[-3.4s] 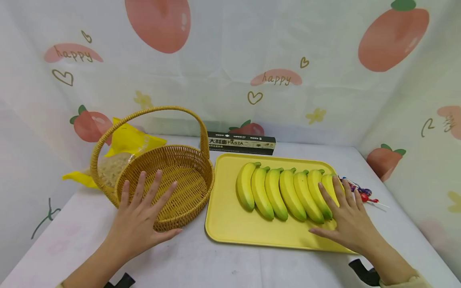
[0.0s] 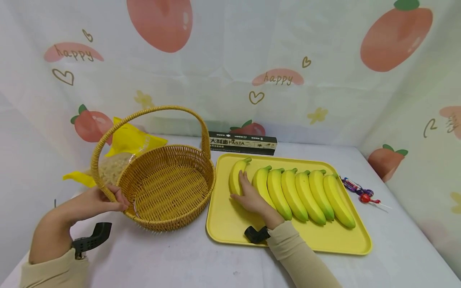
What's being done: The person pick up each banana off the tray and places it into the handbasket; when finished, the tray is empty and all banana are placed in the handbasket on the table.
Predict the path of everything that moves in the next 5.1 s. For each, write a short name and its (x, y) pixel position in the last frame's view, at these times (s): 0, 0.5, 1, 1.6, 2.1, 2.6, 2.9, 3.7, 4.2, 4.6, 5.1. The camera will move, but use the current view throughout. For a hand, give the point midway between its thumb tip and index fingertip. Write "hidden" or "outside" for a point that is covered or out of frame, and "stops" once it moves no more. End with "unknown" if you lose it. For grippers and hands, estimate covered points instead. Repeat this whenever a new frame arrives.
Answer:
yellow banana: (236, 182) (235, 182) (232, 180) (215, 187) (174, 188) (152, 190) (146, 194) (140, 201) stops
right hand: (234, 183) (233, 183) (232, 183) (217, 192) (173, 190) (146, 193) (139, 196) (144, 206) (152, 197) (181, 191) (222, 191)

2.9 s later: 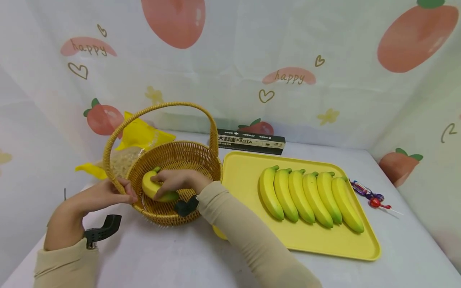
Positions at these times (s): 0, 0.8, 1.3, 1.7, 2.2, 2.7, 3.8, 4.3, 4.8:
yellow banana: (268, 194) (268, 194) (268, 194) (268, 194) (268, 194) (268, 194) (264, 192) (259, 192) (254, 189)
right hand: (147, 190) (152, 201) (159, 192) (188, 188) (229, 189) (255, 186) (258, 193) (257, 193) (251, 190)

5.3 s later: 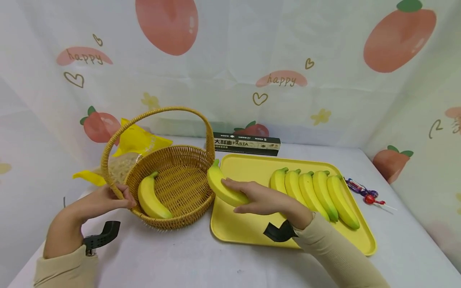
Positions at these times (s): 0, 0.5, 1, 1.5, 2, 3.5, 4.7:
yellow banana: (223, 189) (191, 187) (178, 187) (173, 188) (168, 188) (166, 196) (166, 196)
right hand: (225, 196) (194, 193) (177, 189) (171, 189) (165, 189) (164, 187) (235, 182)

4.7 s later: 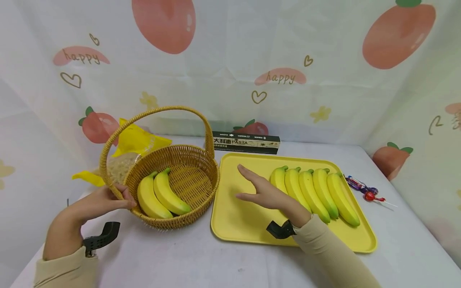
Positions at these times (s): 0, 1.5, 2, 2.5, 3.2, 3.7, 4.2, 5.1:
yellow banana: (277, 182) (275, 189) (273, 188) (269, 188) (261, 185) (248, 182) (224, 184) (199, 180)
right hand: (235, 181) (275, 192) (274, 195) (273, 195) (265, 194) (251, 189) (229, 190) (201, 184)

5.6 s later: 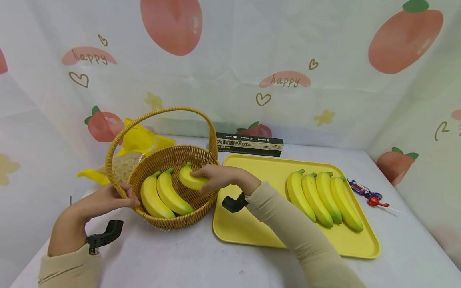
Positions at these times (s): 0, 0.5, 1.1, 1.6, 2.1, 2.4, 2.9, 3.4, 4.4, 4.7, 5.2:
yellow banana: (191, 181) (188, 180) (185, 180) (181, 186) (182, 189) (182, 193) stops
right hand: (191, 183) (185, 182) (180, 182) (179, 187) (181, 182) (191, 182) (223, 179) (258, 181) (275, 193) (275, 194) (286, 188)

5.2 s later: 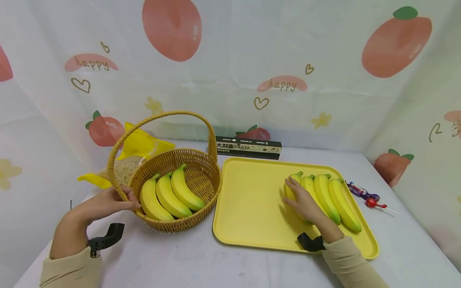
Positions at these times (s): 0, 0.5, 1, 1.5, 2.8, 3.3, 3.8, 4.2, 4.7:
yellow banana: (290, 192) (290, 192) (281, 191) (278, 190) (202, 183) (171, 186) (153, 190) (144, 193) (146, 202)
left hand: (131, 208) (132, 208) (131, 207) (131, 208) (131, 208) (133, 207) (136, 191) (135, 191) (137, 194)
right hand: (285, 190) (285, 192) (280, 194) (277, 194) (203, 187) (170, 190) (146, 194) (136, 200) (143, 203)

